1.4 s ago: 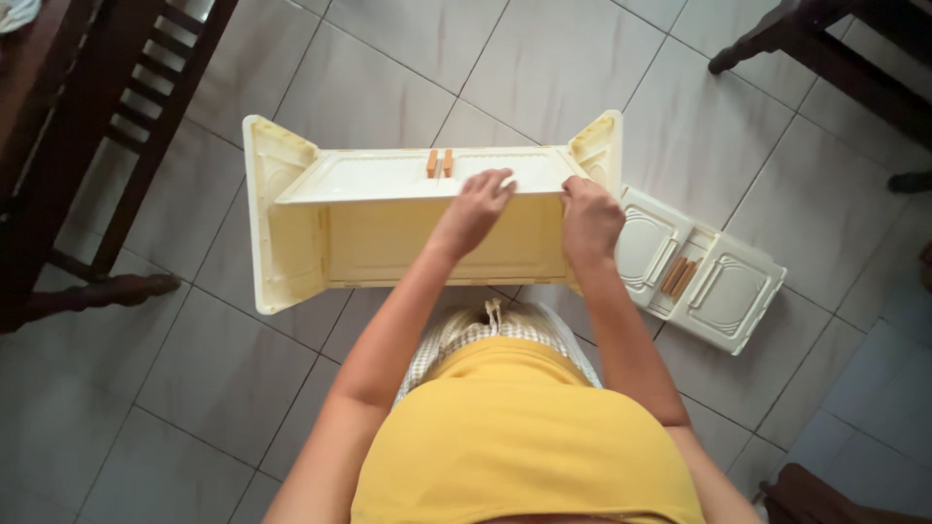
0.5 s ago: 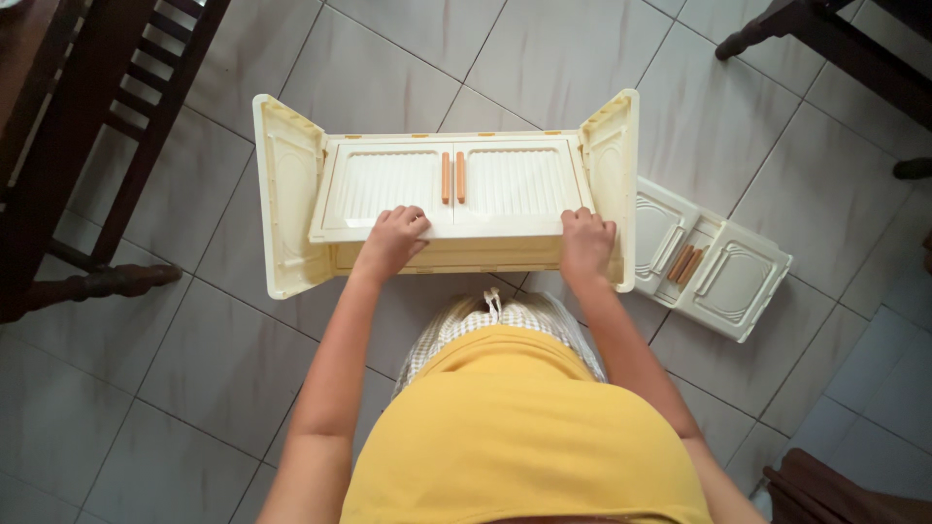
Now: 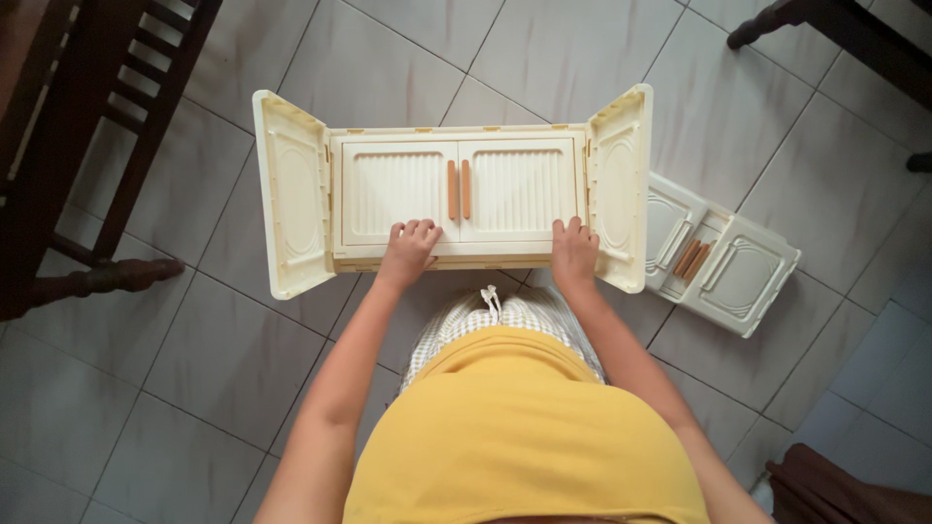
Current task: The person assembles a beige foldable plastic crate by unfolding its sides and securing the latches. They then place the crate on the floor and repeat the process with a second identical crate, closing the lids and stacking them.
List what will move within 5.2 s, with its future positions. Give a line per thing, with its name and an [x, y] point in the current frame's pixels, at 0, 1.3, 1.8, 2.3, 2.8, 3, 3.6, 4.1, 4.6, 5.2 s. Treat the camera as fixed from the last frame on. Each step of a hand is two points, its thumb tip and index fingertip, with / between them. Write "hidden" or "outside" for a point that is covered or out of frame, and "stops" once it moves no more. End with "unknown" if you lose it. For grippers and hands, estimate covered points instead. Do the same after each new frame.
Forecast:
beige foldable crate with orange door handles: [457, 195] [433, 195] [421, 193] [421, 191] [424, 191] [429, 195] [435, 194] [422, 197] [404, 203] [412, 200]
left hand: [434, 259]/[437, 231] [448, 255]/[435, 221] [448, 257]/[437, 227] [439, 260]/[436, 230] [437, 265]/[438, 234] [435, 265]/[439, 236] [437, 257]/[439, 232] [279, 238]/[240, 218] [254, 268]/[238, 253] [358, 261]/[330, 240]
right hand: [563, 240]/[560, 231] [567, 244]/[574, 225] [571, 240]/[584, 220] [493, 246]/[513, 193] [452, 244]/[465, 198] [449, 245]/[463, 202] [459, 246]/[468, 205] [459, 249]/[468, 208] [437, 247]/[444, 210] [452, 248]/[460, 212]

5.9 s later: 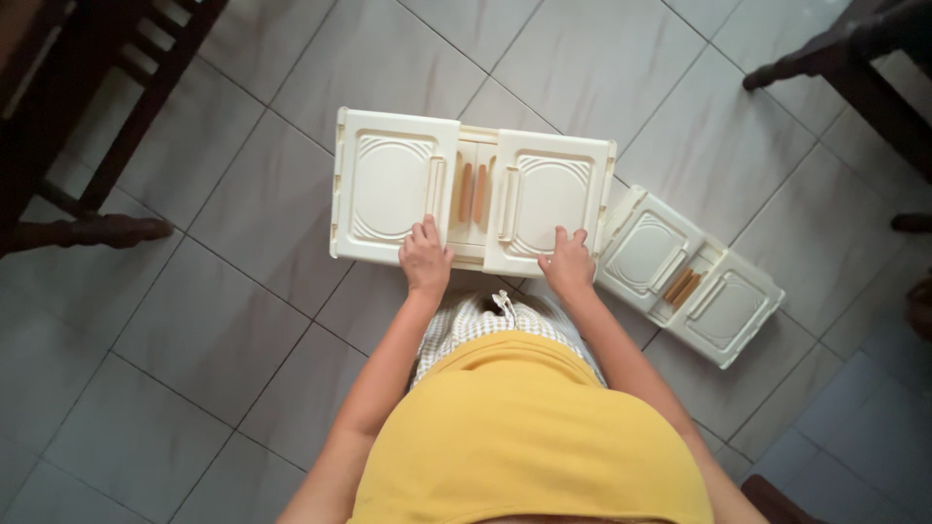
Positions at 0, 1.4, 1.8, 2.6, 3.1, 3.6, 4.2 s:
beige foldable crate with orange door handles: [472, 194] [444, 204] [461, 179] [485, 153] [494, 159] [500, 143] [499, 145]
left hand: [449, 249]/[426, 216] [415, 270]/[363, 262] [421, 246]/[366, 225] [458, 226]/[420, 212] [492, 243]/[485, 234] [493, 234]/[497, 238] [486, 231]/[495, 240]
right hand: [540, 258]/[560, 229] [550, 271]/[568, 232] [549, 268]/[577, 236] [567, 261]/[591, 246] [590, 260]/[590, 264] [581, 263]/[599, 248] [576, 266]/[600, 251]

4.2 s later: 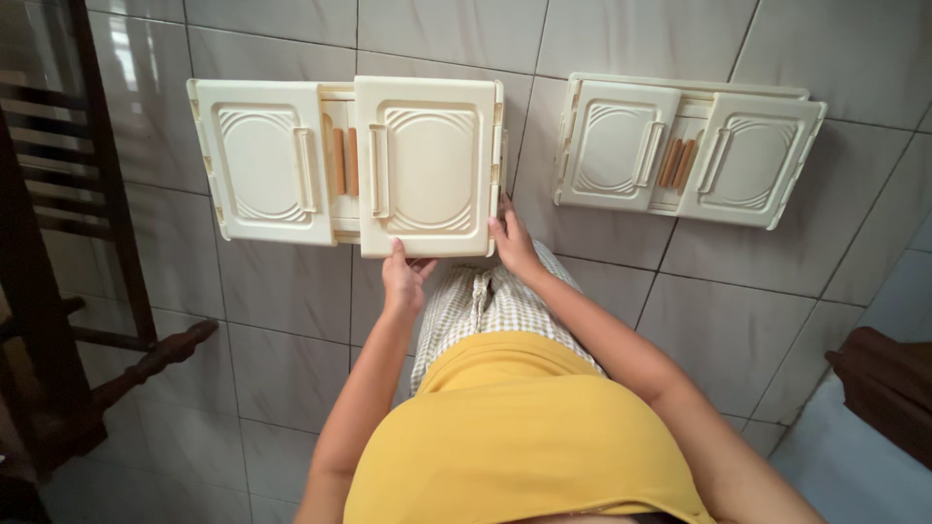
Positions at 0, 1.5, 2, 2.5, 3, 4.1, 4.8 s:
beige foldable crate with orange door handles: [349, 163] [338, 159] [325, 172] [321, 166] [330, 158] [366, 140] [500, 146]
left hand: [393, 241]/[412, 241] [363, 241]/[391, 230] [279, 267]/[321, 231] [239, 242]/[258, 225] [252, 232]/[269, 226] [272, 190]/[273, 198] [377, 222]/[384, 200]
right hand: [492, 219]/[506, 192] [461, 240]/[487, 205] [443, 243]/[467, 208] [456, 222]/[470, 197] [479, 201]/[481, 180] [535, 188]/[515, 186] [654, 254]/[665, 207]

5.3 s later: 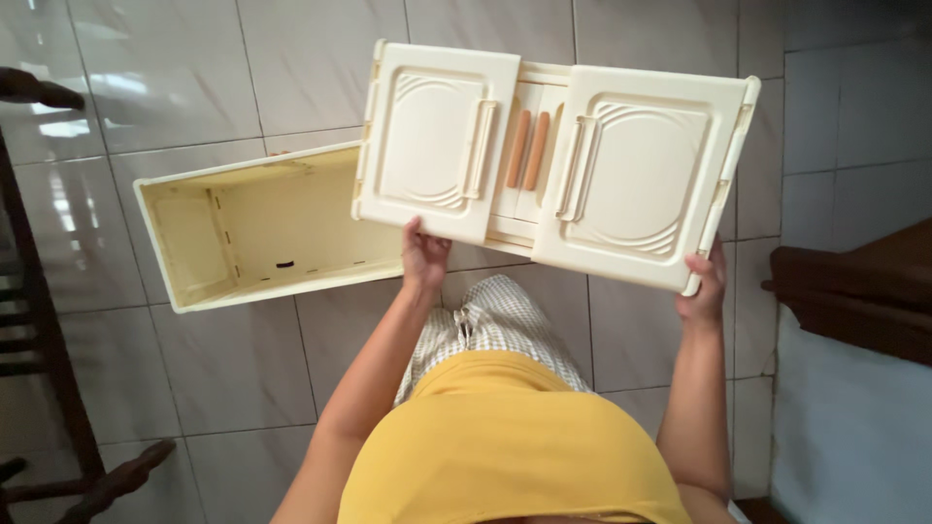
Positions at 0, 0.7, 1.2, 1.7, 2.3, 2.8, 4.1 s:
beige foldable crate with orange door handles: [542, 160] [571, 173] [583, 160] [588, 166] [590, 174] [591, 186] [591, 186]
beige foldable crate with black wheels: [284, 226] [284, 226] [284, 226] [284, 226] [284, 226] [284, 226] [310, 234]
left hand: [415, 220]/[422, 213] [430, 210]/[440, 215] [461, 208]/[461, 210] [477, 213]/[466, 210] [489, 217]/[479, 211] [487, 270]/[485, 249] [363, 328]/[357, 318]
right hand: [690, 262]/[694, 217] [724, 232]/[721, 195] [731, 196]/[726, 173] [715, 189]/[715, 174] [702, 196]/[723, 183] [602, 264]/[627, 242] [418, 325]/[431, 299]

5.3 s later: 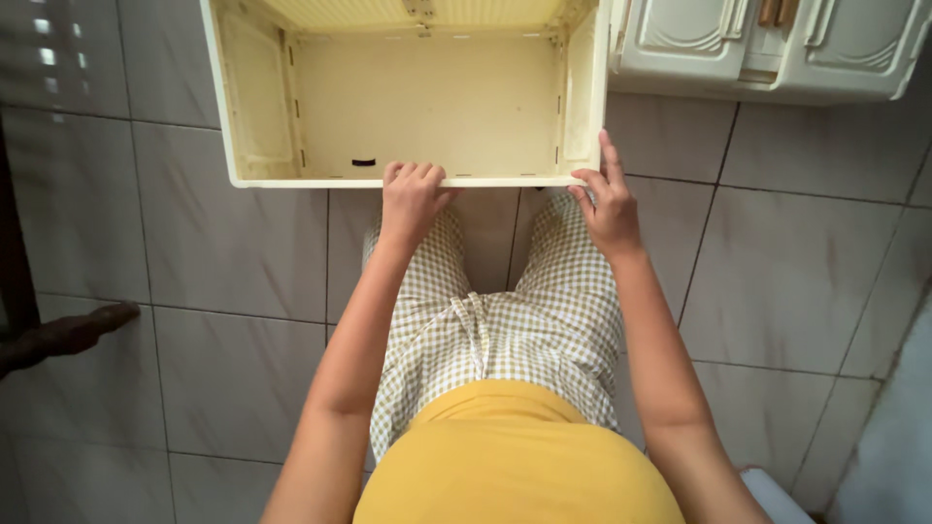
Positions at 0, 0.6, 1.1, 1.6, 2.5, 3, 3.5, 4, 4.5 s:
beige foldable crate with black wheels: [418, 80] [407, 90] [407, 89] [406, 77] [363, 82] [358, 84] [347, 92] [339, 97] [342, 106]
left hand: [460, 190]/[439, 181] [459, 192]/[439, 183] [459, 191]/[441, 182] [300, 211]/[262, 183] [237, 247]/[217, 210] [242, 255]/[219, 221] [240, 261]/[218, 226] [237, 266]/[207, 225] [236, 265]/[203, 226]
right hand: [570, 186]/[578, 176] [575, 183]/[582, 159] [581, 180]/[584, 158] [584, 162]/[584, 127] [248, 255]/[237, 231] [255, 245]/[238, 228] [265, 239]/[230, 223] [268, 248]/[247, 228] [357, 158]/[331, 143]

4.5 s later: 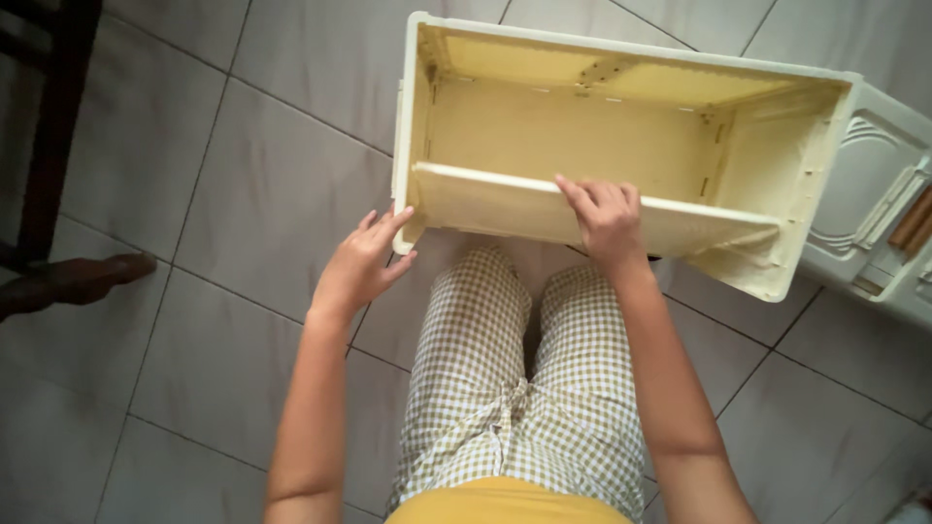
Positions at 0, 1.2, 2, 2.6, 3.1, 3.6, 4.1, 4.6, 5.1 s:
beige foldable crate with black wheels: [604, 157] [579, 177] [615, 140] [652, 100] [650, 92] [656, 90] [675, 118] [637, 157] [619, 163]
left hand: [413, 253]/[409, 206] [413, 270]/[384, 240] [602, 176]/[634, 135] [838, 18]/outside [827, 0]/outside [812, 24]/[816, 21] [708, 78]/[727, 24] [540, 178]/[550, 152] [526, 222]/[532, 194]
right hand: [575, 203]/[562, 180] [556, 144]/[556, 109] [642, 191]/[646, 156] [886, 57]/outside [905, 47]/outside [889, 59]/outside [846, 69]/[835, 48] [746, 191]/[742, 175] [697, 238]/[692, 225]

